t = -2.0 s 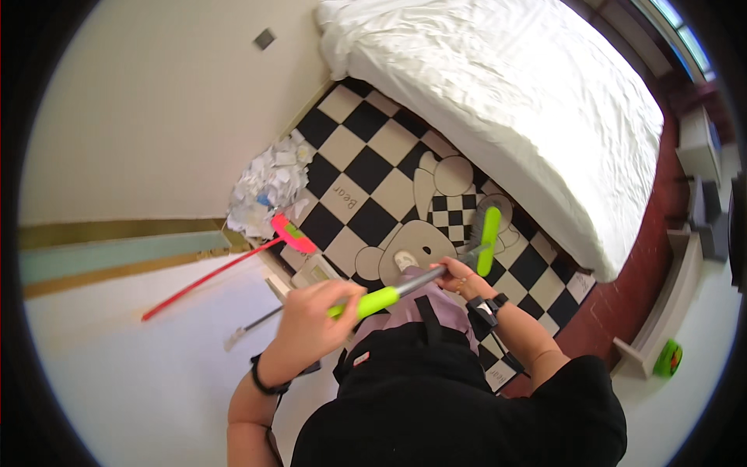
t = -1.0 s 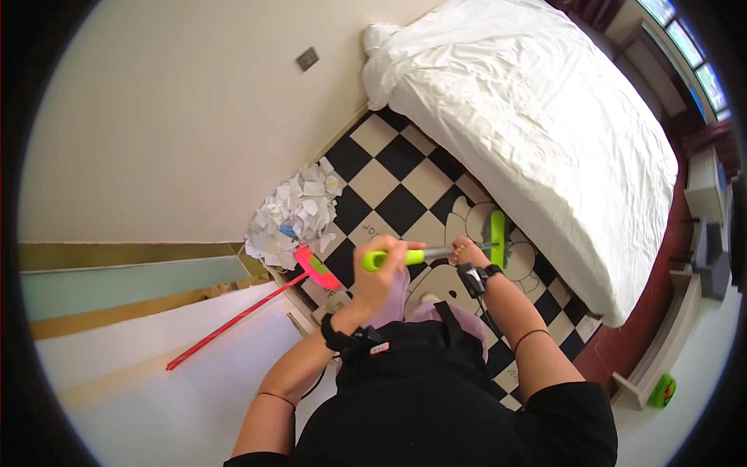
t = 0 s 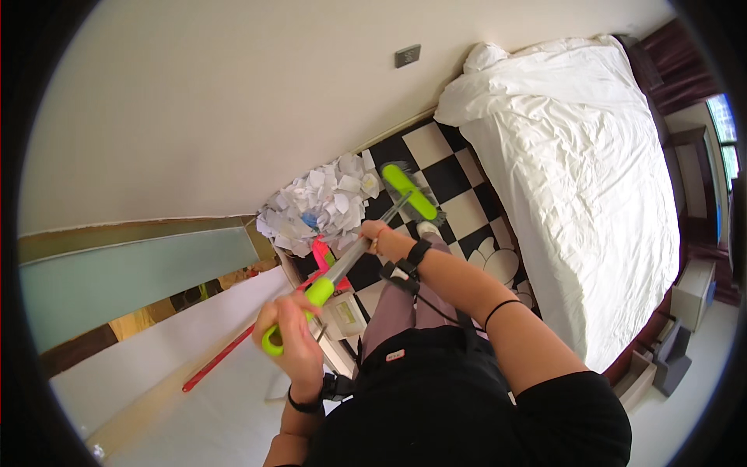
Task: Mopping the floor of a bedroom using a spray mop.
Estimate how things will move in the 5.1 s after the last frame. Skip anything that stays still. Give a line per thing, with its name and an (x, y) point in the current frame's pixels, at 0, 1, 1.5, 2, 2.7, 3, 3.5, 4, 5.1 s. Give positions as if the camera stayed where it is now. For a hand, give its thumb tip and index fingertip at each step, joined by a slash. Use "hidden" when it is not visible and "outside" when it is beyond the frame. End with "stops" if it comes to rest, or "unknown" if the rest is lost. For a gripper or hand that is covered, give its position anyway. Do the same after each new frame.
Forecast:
green mop with metal pole: (360, 244) (390, 200) (345, 253) (389, 230) (357, 285) (423, 263) (336, 255) (294, 279) (495, 295)
left hand: (286, 300)/(294, 327) (338, 224)/(347, 251) (264, 391)/(291, 399) (331, 297)/(344, 321) (270, 412)/(286, 428) (366, 318)/(365, 334) (265, 272)/(265, 299) (191, 374)/(183, 385) (493, 261)/(479, 271)
right hand: (358, 231)/(358, 238) (388, 192)/(388, 199) (340, 245)/(338, 245) (393, 212)/(390, 214) (370, 259)/(369, 259) (435, 236)/(435, 242) (368, 239)/(366, 243) (315, 240)/(316, 241) (482, 278)/(478, 279)

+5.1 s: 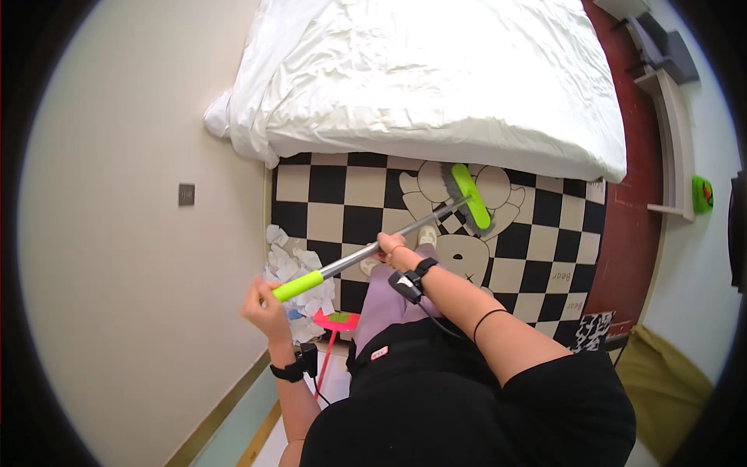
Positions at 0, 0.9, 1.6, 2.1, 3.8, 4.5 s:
green mop with metal pole: (371, 250) (452, 223) (531, 208) (572, 201) (622, 257) (648, 268)
left hand: (259, 280)/(273, 288) (353, 257)/(346, 245) (471, 200)/(470, 181) (538, 188)/(537, 172) (630, 235)/(628, 221) (664, 232)/(663, 227)
right hand: (379, 237)/(380, 239) (411, 211)/(406, 210) (493, 182)/(487, 187) (538, 186)/(538, 185) (608, 228)/(607, 226) (636, 247)/(636, 247)

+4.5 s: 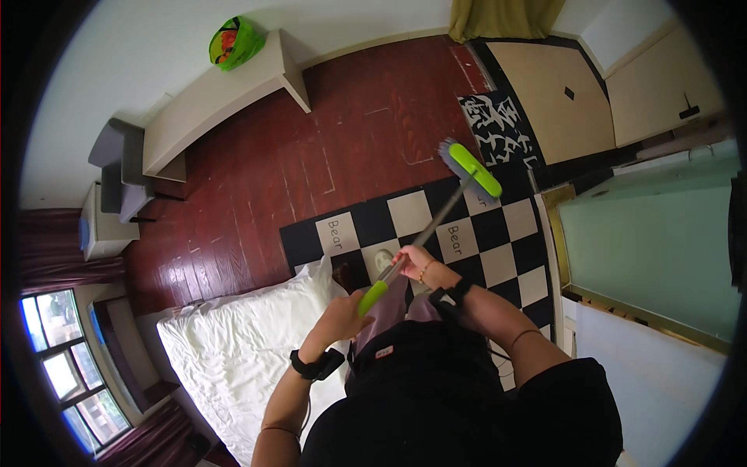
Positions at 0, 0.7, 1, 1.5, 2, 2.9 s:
green mop with metal pole: (425, 236) (473, 248) (451, 205) (388, 147) (320, 182) (334, 109)
left hand: (374, 315)/(362, 298) (443, 259)/(439, 248) (408, 212)/(398, 202) (354, 214)/(338, 220) (368, 244)/(355, 264) (341, 163)/(327, 153)
right hand: (400, 249)/(400, 250) (476, 240)/(475, 246) (449, 207)/(448, 211) (369, 182)/(371, 185) (323, 224)/(331, 232) (478, 152)/(473, 153)

